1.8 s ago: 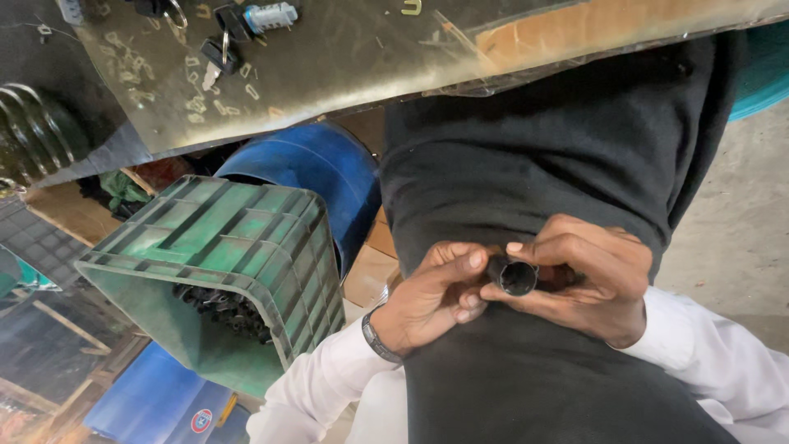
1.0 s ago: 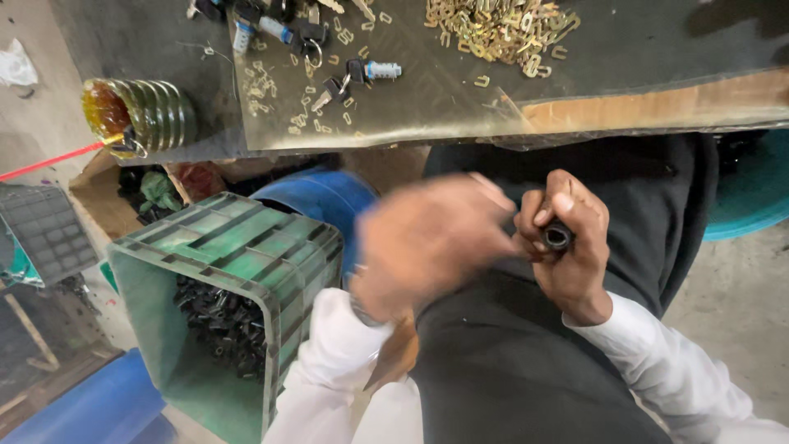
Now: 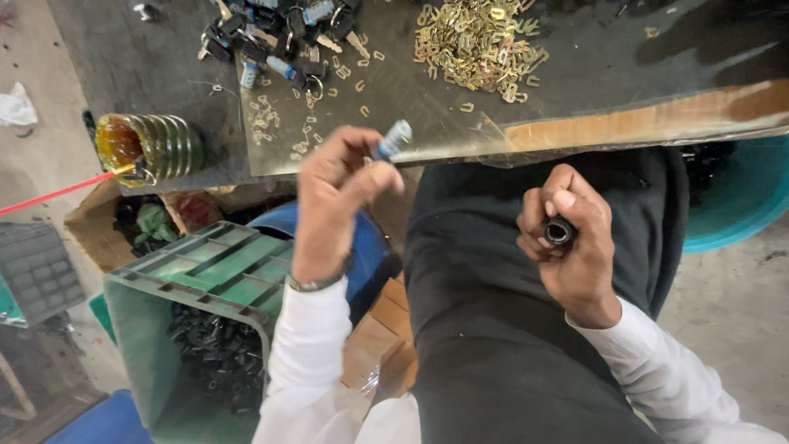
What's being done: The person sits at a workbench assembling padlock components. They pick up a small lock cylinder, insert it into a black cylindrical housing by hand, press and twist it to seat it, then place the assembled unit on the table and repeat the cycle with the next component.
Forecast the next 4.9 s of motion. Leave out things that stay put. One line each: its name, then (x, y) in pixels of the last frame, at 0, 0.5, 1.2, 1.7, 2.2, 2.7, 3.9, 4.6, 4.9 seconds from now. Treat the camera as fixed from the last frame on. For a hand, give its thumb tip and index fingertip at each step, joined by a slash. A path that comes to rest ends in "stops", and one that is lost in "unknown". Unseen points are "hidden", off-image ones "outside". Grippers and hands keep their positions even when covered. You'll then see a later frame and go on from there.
black cylindrical lock housing: (558, 232) (616, 260) (607, 240) (611, 241) (636, 230) (664, 239) hidden hidden hidden
silver and blue lock cylinder with keys: (387, 146) (510, 240) (562, 238) (582, 243) (607, 235) (634, 232) hidden hidden hidden
left hand: (383, 164)/(387, 143) (482, 225)/(484, 273) (545, 242)/(549, 270) (574, 256)/(551, 251) (577, 243)/(582, 234) (631, 242)/(634, 202) (605, 205)/(607, 178) (544, 255)/(550, 230) (371, 111)/(368, 97)
right hand: (565, 193)/(561, 214) (632, 204)/(618, 232) (638, 191)/(630, 222) (623, 191)/(620, 231) (626, 188)/(627, 213) (669, 202)/(655, 214) (743, 161)/outside (713, 174)/(751, 156) (639, 186)/(660, 172)

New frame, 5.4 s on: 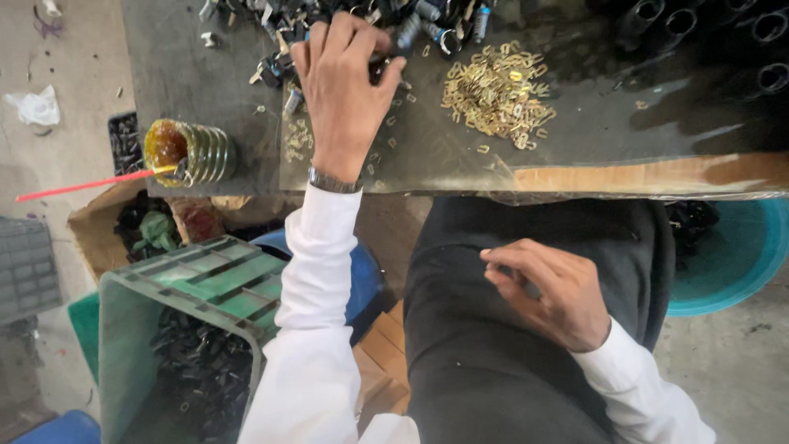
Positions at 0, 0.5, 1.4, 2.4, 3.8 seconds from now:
silver and blue lock cylinder with keys: (385, 70) (560, 245) (555, 234) (640, 238) (612, 238)
tiny brass wafer: hidden hidden (522, 228) (628, 230) (607, 228)
left hand: (400, 61)/(382, 42) (522, 241)/(511, 213) (516, 227)/(513, 205) (609, 231)/(613, 217) (594, 231)/(592, 217)
right hand: (494, 275)/(495, 254) (561, 248)/(528, 214) (556, 248)/(563, 233) (627, 250)/(673, 242) (607, 242)/(642, 252)

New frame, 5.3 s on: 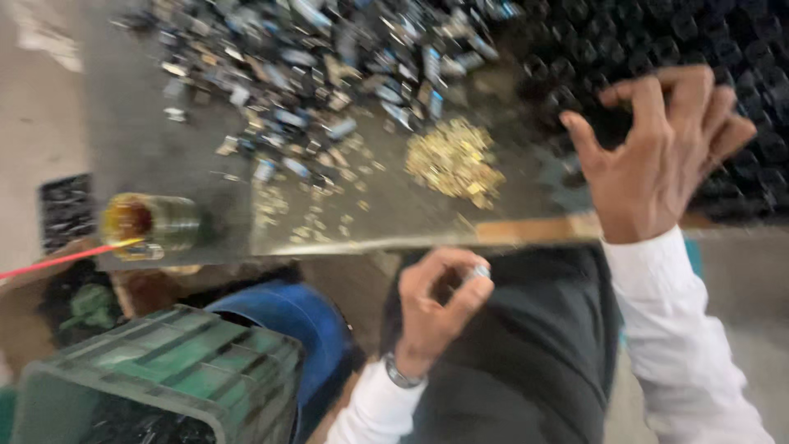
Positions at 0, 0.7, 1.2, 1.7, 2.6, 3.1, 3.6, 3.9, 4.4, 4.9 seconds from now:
silver and blue lock cylinder with keys: (476, 274) (467, 239) (476, 237) (485, 250) (523, 284) (648, 324) hidden hidden hidden hidden
black cylindrical lock housing: hidden (685, 214) (599, 238) (557, 253) (552, 285) (677, 333) hidden hidden hidden hidden
silver and blue lock cylinder with keys: (335, 131) (335, 131) (335, 131) (335, 131) (335, 131) (335, 131) (342, 141) (511, 294) (530, 289) (520, 280)
left hand: (484, 280)/(478, 267) (457, 241)/(482, 221) (463, 243)/(467, 228) (466, 258)/(464, 249) (512, 288)/(518, 279) (464, 259)/(460, 239) (352, 147)/(341, 136) (488, 263)/(482, 234) (482, 253)/(485, 238) (492, 276)/(490, 254)
right hand: (587, 142)/(620, 123) (696, 222)/(684, 195) (627, 236)/(609, 226) (581, 234)/(575, 239) (549, 251)/(549, 268) (690, 310)/(668, 324) (623, 297)/(616, 285) (501, 306)/(490, 295) (534, 301)/(515, 271) (527, 289)/(527, 285)

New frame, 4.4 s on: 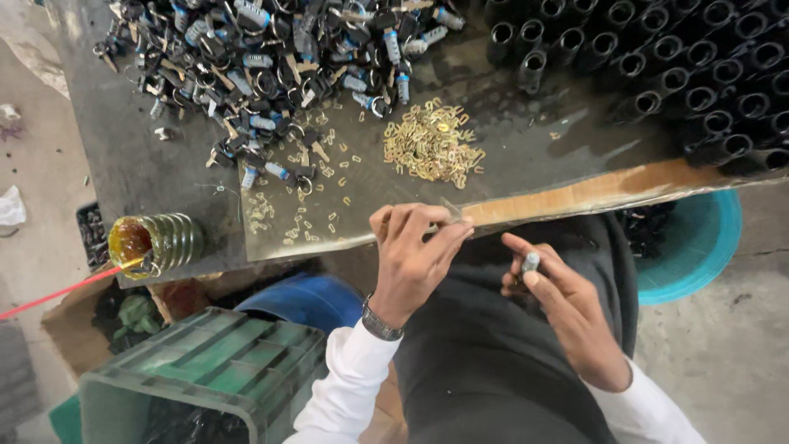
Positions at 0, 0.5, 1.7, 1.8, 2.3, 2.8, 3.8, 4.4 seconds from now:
silver and blue lock cylinder with keys: (529, 265) (520, 256) (519, 261) (519, 268) (451, 257) (452, 227) (500, 219) (518, 261)
black cylindrical lock housing: (531, 72) (531, 72) (531, 72) (531, 72) (531, 72) (549, 126) (578, 220) (543, 260)
left hand: (469, 234)/(469, 219) (478, 258)/(473, 236) (496, 262)/(492, 241) (499, 267)/(502, 246) (454, 262)/(451, 250) (445, 244)/(445, 232) (466, 242)/(477, 223) (493, 267)/(488, 256)
right hand: (532, 278)/(512, 248) (524, 265)/(526, 260) (516, 269)/(532, 268) (513, 273)/(532, 270) (543, 123)/(575, 100) (526, 137)/(536, 117) (609, 186)/(584, 202) (572, 233)/(569, 235)

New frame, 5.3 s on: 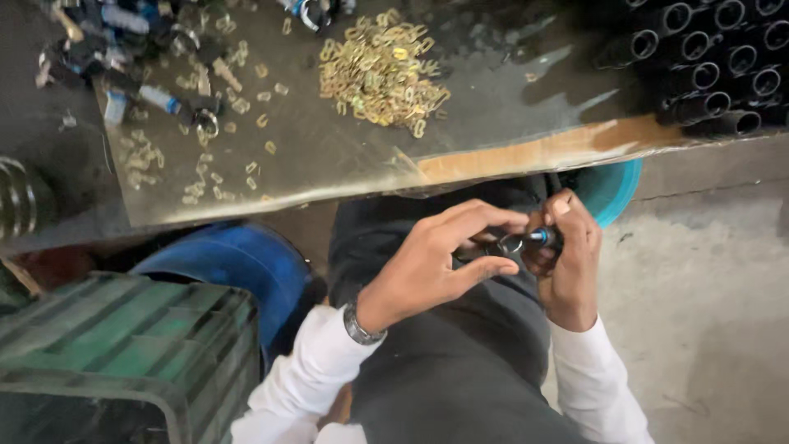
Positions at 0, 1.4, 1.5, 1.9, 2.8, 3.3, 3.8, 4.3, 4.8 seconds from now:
silver and blue lock cylinder with keys: (534, 237) (428, 143) (421, 138) (382, 152) (352, 147) (351, 140) stops
black cylindrical lock housing: (555, 239) (493, 152) (513, 155) (502, 185) (507, 187) (500, 215) (500, 231) (495, 235) (492, 226)
small silver U-shaped insert: hidden hidden hidden hidden (468, 186) (438, 227) (463, 225) (478, 242) hidden
left hand: (512, 267)/(517, 222) (397, 145)/(398, 124) (392, 140)/(391, 124) (358, 144)/(352, 135) (358, 153)/(340, 128) (442, 232)/(429, 218) (461, 244)/(462, 210) (476, 256)/(478, 225) (488, 250)/(487, 201)
right hand: (558, 206)/(549, 226) (510, 102)/(497, 132) (492, 122)/(496, 135) (453, 181)/(469, 155) (461, 206)/(474, 184) (522, 191)/(490, 209) (523, 214)/(503, 212) (519, 224)/(500, 210) (513, 219)/(505, 203)

